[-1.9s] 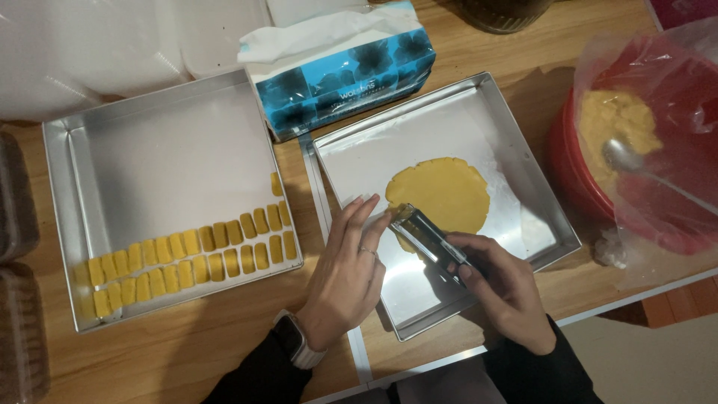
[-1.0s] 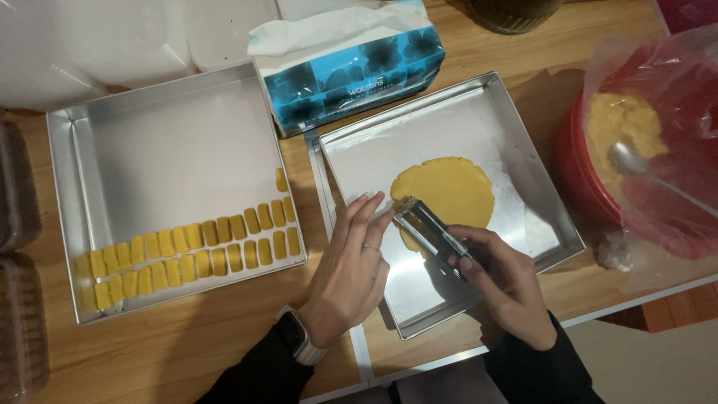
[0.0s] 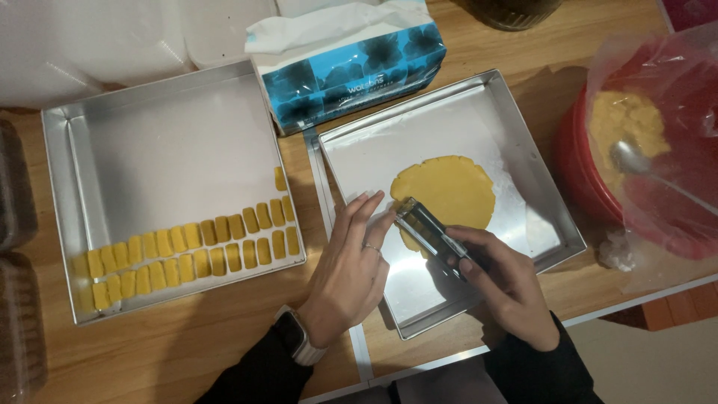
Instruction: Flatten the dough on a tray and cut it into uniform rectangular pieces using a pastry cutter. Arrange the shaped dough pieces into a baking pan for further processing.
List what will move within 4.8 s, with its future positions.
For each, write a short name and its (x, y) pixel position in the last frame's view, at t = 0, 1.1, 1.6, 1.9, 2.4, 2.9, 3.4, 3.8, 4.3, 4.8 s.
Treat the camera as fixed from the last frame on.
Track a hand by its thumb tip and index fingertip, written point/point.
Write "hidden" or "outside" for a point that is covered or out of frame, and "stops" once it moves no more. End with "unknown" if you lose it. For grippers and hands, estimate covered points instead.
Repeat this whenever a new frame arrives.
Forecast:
right hand: (464, 260)/(448, 232) (464, 263)/(462, 235) (464, 261)/(461, 235) (463, 261)/(461, 234) (463, 261)/(459, 235) (462, 264)/(457, 237) (465, 265)/(460, 238) (463, 267)/(459, 238) (464, 267)/(458, 239) (442, 230)/(435, 181)

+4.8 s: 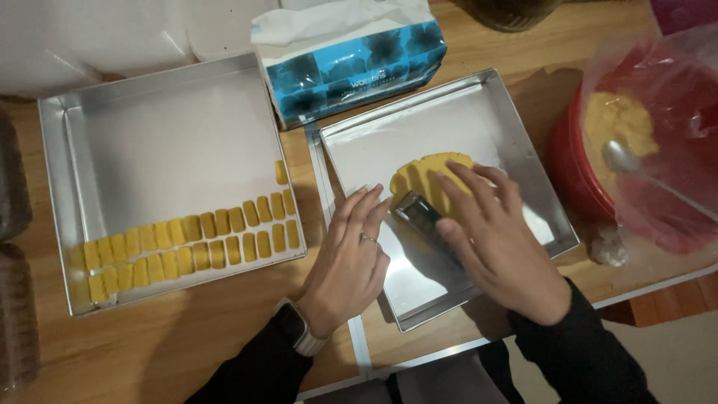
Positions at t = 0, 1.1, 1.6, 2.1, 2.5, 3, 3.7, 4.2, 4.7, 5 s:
right hand: (443, 226)/(437, 177) (438, 249)/(429, 209) (432, 243)/(426, 205) (431, 250)/(427, 207) (430, 204)/(418, 156) (420, 188)/(410, 153) (419, 188)/(406, 156) (419, 187)/(405, 158) (416, 188)/(412, 153) (429, 184)/(436, 160)

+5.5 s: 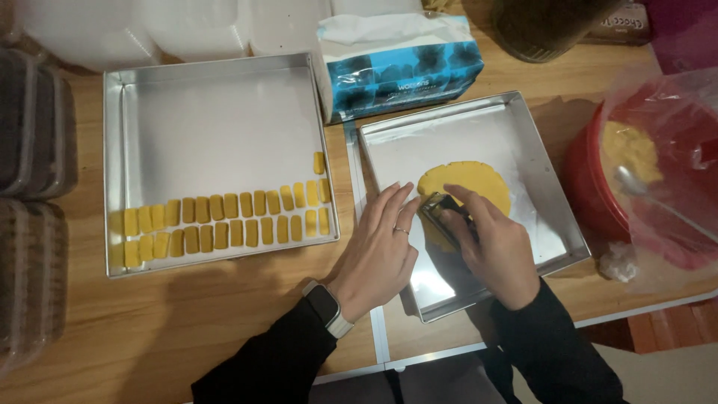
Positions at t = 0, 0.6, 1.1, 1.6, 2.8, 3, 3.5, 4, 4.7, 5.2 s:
right hand: (443, 215)/(446, 188) (440, 204)/(440, 196) (445, 206)/(442, 197) (446, 214)/(443, 201) (451, 212)/(444, 195) (450, 212)/(443, 194) (452, 212)/(445, 195) (452, 215)/(445, 199) (485, 207)/(478, 175) (455, 210)/(443, 188)

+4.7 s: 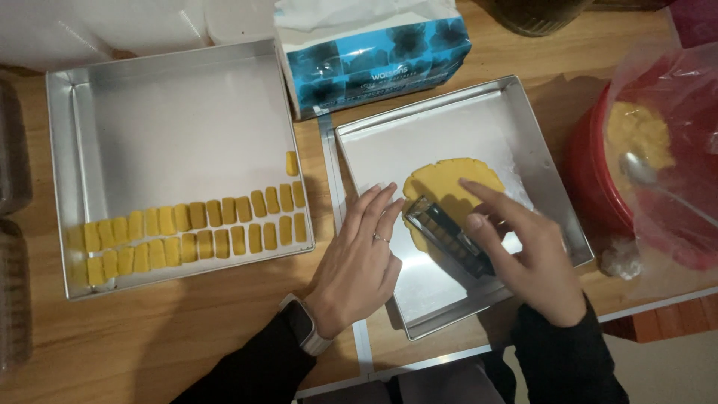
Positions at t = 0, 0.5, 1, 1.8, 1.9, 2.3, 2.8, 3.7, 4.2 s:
left hand: (386, 256)/(402, 202) (388, 253)/(402, 202) (393, 249)/(406, 201) (394, 255)/(403, 192) (396, 256)/(404, 193) (389, 251)/(399, 186) stops
right hand: (469, 219)/(462, 182) (437, 220)/(424, 195) (439, 226)/(426, 198) (443, 230)/(429, 204) (443, 229)/(428, 204) (443, 230)/(426, 205) (443, 232)/(430, 204) (438, 223)/(427, 201) (439, 224)/(427, 202)

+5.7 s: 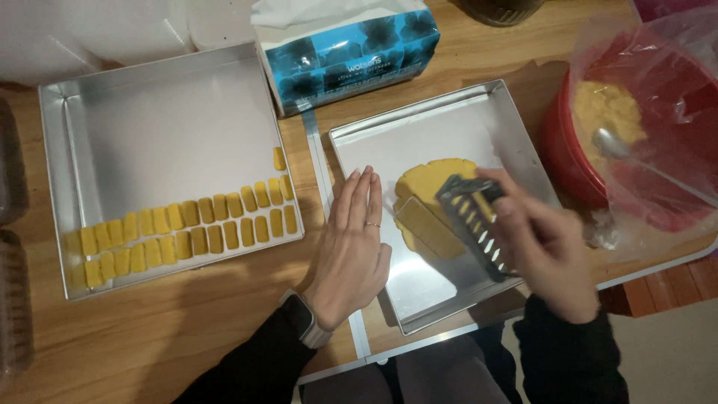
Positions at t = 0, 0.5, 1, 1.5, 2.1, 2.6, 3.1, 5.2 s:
metal pastry cutter with dark handle: (482, 227) (537, 206) (519, 186) (499, 132) (481, 134) stops
left hand: (374, 245)/(377, 180) (378, 240)/(382, 181) (374, 240)/(389, 183) (377, 246)/(392, 186) (378, 250)/(391, 189) (376, 247)/(389, 188) (375, 251)/(386, 194) (382, 249)/(392, 192)
right hand: (499, 209)/(480, 183) (544, 196)/(550, 160) (527, 187)/(539, 163) (496, 131)/(499, 105) (488, 130)/(487, 99) (628, 283)/(617, 276) (595, 265)/(598, 251) unknown

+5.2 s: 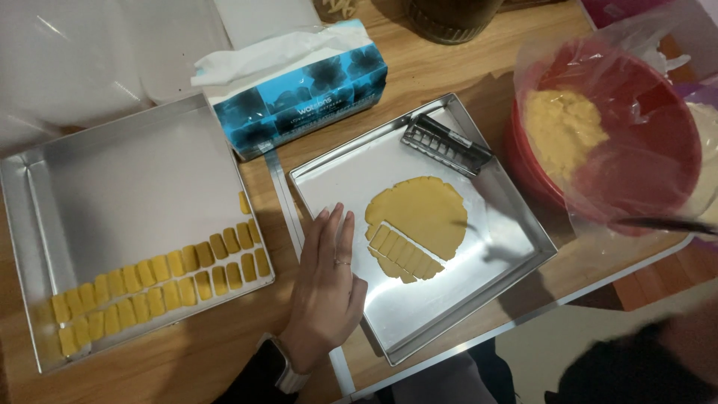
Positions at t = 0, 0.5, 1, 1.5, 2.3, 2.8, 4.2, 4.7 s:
long metal spoon: hidden (512, 169) (486, 165) (438, 232) (421, 231) (418, 239) (427, 249) (423, 254)
square metal tray with flattened dough: (421, 223) (408, 221) (408, 214) stops
left hand: (349, 271)/(351, 215) (327, 263)/(332, 207) (333, 253)/(347, 230) (340, 261)/(354, 238) (337, 263)/(352, 241) (336, 263)/(352, 243) (338, 261)/(352, 251) (337, 262)/(350, 258)

